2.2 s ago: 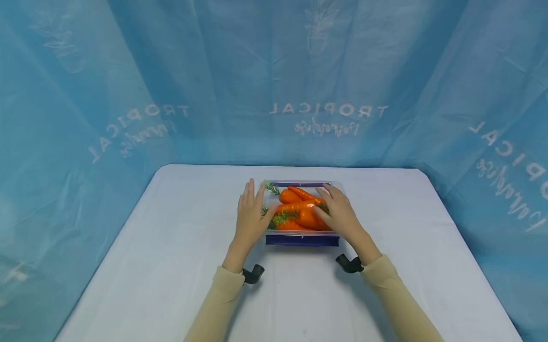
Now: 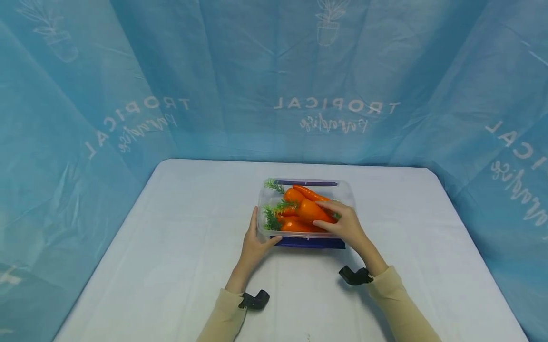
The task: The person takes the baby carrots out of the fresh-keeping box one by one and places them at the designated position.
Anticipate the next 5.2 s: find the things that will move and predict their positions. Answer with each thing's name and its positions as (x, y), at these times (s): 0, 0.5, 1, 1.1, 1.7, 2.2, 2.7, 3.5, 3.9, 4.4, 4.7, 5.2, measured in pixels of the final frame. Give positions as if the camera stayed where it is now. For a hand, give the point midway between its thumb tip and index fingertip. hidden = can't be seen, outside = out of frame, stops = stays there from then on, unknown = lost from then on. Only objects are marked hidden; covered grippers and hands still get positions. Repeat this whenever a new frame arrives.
orange carrot with green leaves: (319, 214) (328, 203) (340, 197) (342, 197) (356, 192) (370, 190) (375, 191) (375, 197) (369, 201) (367, 203) stops
right hand: (308, 211) (318, 202) (328, 196) (331, 196) (345, 190) (358, 188) (364, 189) (365, 196) (360, 200) (358, 202) stops

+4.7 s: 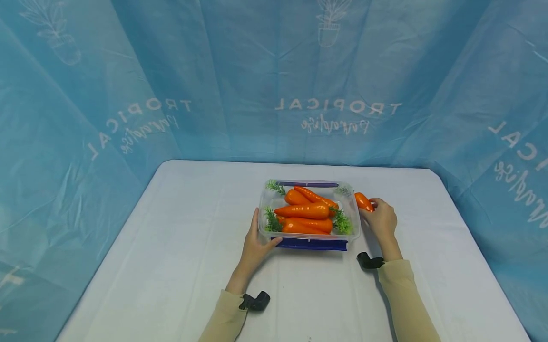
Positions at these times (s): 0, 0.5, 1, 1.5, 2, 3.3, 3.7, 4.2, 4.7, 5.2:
right hand: (359, 205) (358, 206) (360, 203) (363, 196) (357, 193) (317, 198) (311, 200) (307, 207) stops

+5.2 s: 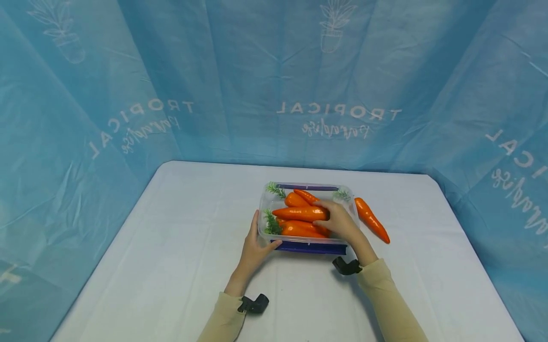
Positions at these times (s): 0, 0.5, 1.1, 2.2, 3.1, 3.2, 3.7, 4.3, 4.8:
orange carrot with green leaves: (302, 214) (302, 213) (309, 206) (334, 179) (365, 185) (367, 186) (376, 192) (378, 199) (381, 203)
right hand: (306, 211) (306, 211) (315, 207) (338, 185) (368, 191) (370, 192) (379, 198) (381, 204) (383, 209)

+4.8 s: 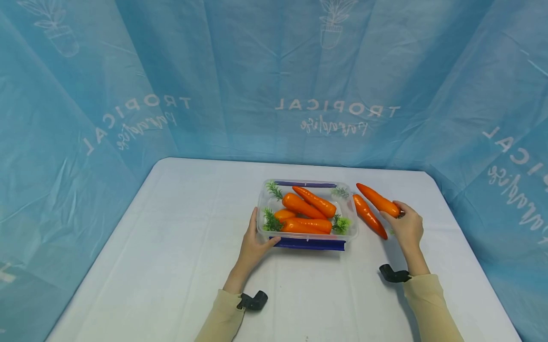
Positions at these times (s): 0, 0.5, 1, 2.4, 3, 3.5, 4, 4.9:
orange carrot with green leaves: (379, 200) (378, 203) (375, 207) (376, 215) stops
right hand: (381, 207) (381, 209) (378, 212) (380, 211) (370, 201) (349, 200) (326, 206) (298, 220)

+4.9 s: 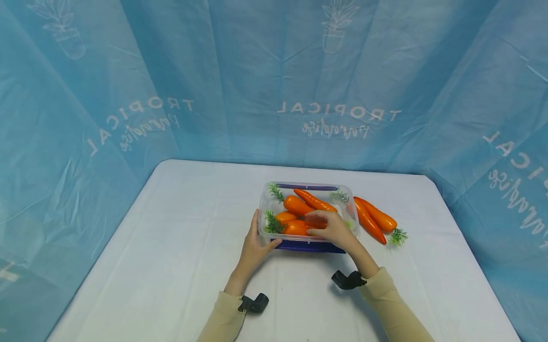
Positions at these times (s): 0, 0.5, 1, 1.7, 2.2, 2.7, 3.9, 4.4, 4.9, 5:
orange carrot with green leaves: (302, 229) (302, 229) (302, 229) (303, 230) (304, 229) (305, 228) (340, 207) (365, 202) (380, 200) (380, 201)
right hand: (300, 222) (298, 226) (297, 228) (297, 231) (297, 229) (298, 226) (331, 205) (358, 201) (371, 199) (373, 199)

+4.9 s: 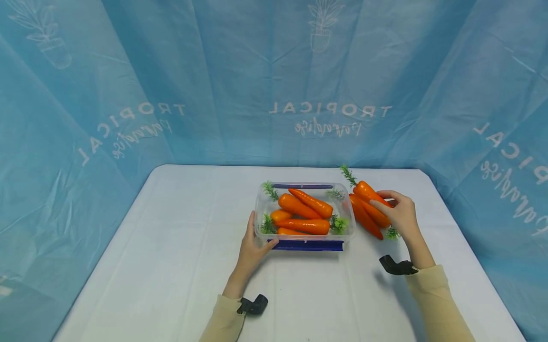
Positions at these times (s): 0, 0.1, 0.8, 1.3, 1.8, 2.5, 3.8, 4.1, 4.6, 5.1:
orange carrot with green leaves: (373, 197) (374, 197) (381, 201) (383, 205) (380, 210) (380, 213) (384, 222) stops
right hand: (366, 196) (368, 196) (376, 200) (377, 203) (374, 208) (373, 209) (348, 195) (337, 197) (319, 202) (310, 212)

